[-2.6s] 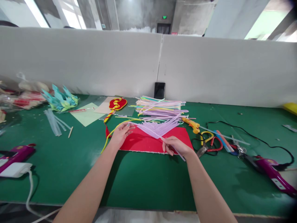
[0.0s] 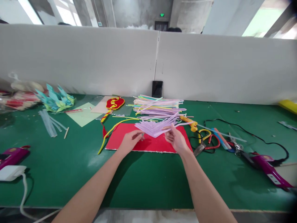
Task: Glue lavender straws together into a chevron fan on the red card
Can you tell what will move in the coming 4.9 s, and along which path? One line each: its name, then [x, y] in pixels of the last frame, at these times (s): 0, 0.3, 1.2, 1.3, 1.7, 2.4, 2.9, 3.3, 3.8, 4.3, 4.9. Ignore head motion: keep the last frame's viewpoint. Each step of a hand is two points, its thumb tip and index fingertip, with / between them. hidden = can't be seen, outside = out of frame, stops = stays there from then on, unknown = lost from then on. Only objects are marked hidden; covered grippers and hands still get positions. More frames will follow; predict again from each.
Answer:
single lavender straw: [162, 131] [163, 132] [155, 133] [155, 132] [170, 125] [171, 126] [160, 131] [155, 133] [154, 137] [152, 136] [152, 140]
left hand: [143, 136]/[144, 133] [147, 139]/[148, 133] [145, 135]/[146, 133] [147, 134]/[148, 133] [154, 136]/[152, 126] [151, 137]/[149, 124] [150, 133]/[152, 131] [146, 132]/[147, 132] [148, 135]/[151, 133] [149, 136]/[151, 136] [151, 140]/[151, 142]
right hand: [170, 125]/[162, 131] [155, 133]/[150, 137] [159, 132]/[158, 134] [160, 132]/[159, 132] [171, 124]/[170, 124] [173, 124]/[172, 124] [164, 127]/[162, 131] [161, 129]/[160, 134] [155, 135]/[153, 136] [156, 137]/[152, 137] [157, 138]/[152, 142]

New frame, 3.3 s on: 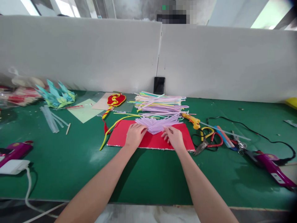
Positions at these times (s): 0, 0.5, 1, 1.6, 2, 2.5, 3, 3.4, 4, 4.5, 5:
single lavender straw: [157, 129] [156, 134] [154, 133] [154, 137] [152, 137] [154, 134] stops
left hand: [147, 129]/[148, 129] [150, 132]/[152, 130] [151, 133]/[153, 133] [152, 137]/[153, 139] [149, 134]/[151, 137] [149, 132]/[152, 133] [148, 132]/[151, 132] [142, 128]/[141, 125] [146, 131]/[140, 123] [149, 134]/[145, 124] [151, 136]/[151, 127]
right hand: [163, 126]/[162, 131] [157, 132]/[154, 133] [158, 134]/[154, 134] [159, 135]/[153, 139] [160, 135]/[154, 138] [160, 133]/[156, 134] [160, 133]/[156, 133] [160, 133]/[156, 134] [160, 133]/[156, 133] [160, 133]/[157, 133] [162, 131]/[160, 131]

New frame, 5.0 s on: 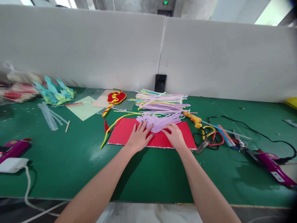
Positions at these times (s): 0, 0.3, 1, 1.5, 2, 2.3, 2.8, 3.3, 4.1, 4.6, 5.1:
single lavender straw: [155, 133] [155, 133] [155, 133] [156, 133] [156, 135] [156, 138] [156, 139] [156, 144] [155, 137] [155, 137] [155, 135]
right hand: [163, 129]/[162, 129] [173, 124]/[172, 124] [163, 130]/[163, 130] [161, 132]/[159, 133] [157, 137]/[156, 137] [157, 138]/[158, 139] [157, 139]/[158, 140] [157, 143]/[157, 144] [161, 133]/[159, 133] stops

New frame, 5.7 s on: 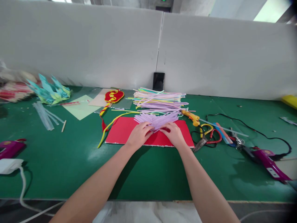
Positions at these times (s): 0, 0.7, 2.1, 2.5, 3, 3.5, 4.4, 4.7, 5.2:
left hand: [152, 132]/[154, 128] [153, 135]/[156, 130] [151, 132]/[151, 123] [150, 132]/[150, 123] [150, 131]/[150, 123] [152, 134]/[150, 123] [151, 133]/[151, 124] [151, 133]/[150, 124] [154, 131]/[153, 121]
right hand: [161, 128]/[160, 129] [160, 129]/[159, 129] [166, 125]/[165, 124] [163, 126]/[161, 126] [163, 126]/[161, 126] [163, 126]/[161, 126] [193, 114]/[196, 119] [192, 119]/[193, 125] [195, 118]/[195, 124]

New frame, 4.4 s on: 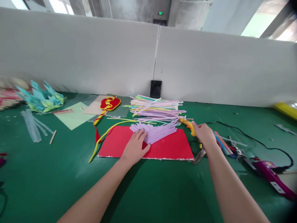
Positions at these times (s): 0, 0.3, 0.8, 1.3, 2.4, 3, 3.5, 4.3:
yellow hot glue gun: [190, 126] [191, 125] [192, 124] [193, 124] [185, 128] [178, 134] [175, 136] [172, 140]
left hand: [149, 144]/[148, 134] [148, 144]/[148, 133] [151, 142]/[150, 131] [164, 126]/[164, 120] [145, 133]/[150, 131] [150, 146]/[150, 143] [148, 145]/[150, 147] [147, 141]/[150, 141]
right hand: [192, 123]/[195, 128] [191, 127]/[192, 134] [193, 126]/[194, 133] [194, 127]/[194, 132] [182, 135]/[186, 132] [173, 140]/[183, 137] [173, 143]/[180, 139] [173, 148]/[176, 142]

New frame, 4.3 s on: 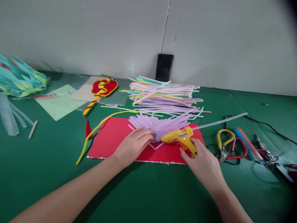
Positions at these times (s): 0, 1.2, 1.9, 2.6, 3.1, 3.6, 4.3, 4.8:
yellow hot glue gun: [181, 138] [181, 138] [182, 140] [182, 139] [182, 139] [187, 139] [192, 138] [194, 138]
right hand: [183, 148]/[188, 140] [185, 149]/[188, 142] [185, 152]/[189, 144] [185, 152]/[190, 143] [186, 152]/[190, 143] [191, 152]/[194, 142] [195, 151]/[198, 142] [198, 151]/[200, 141]

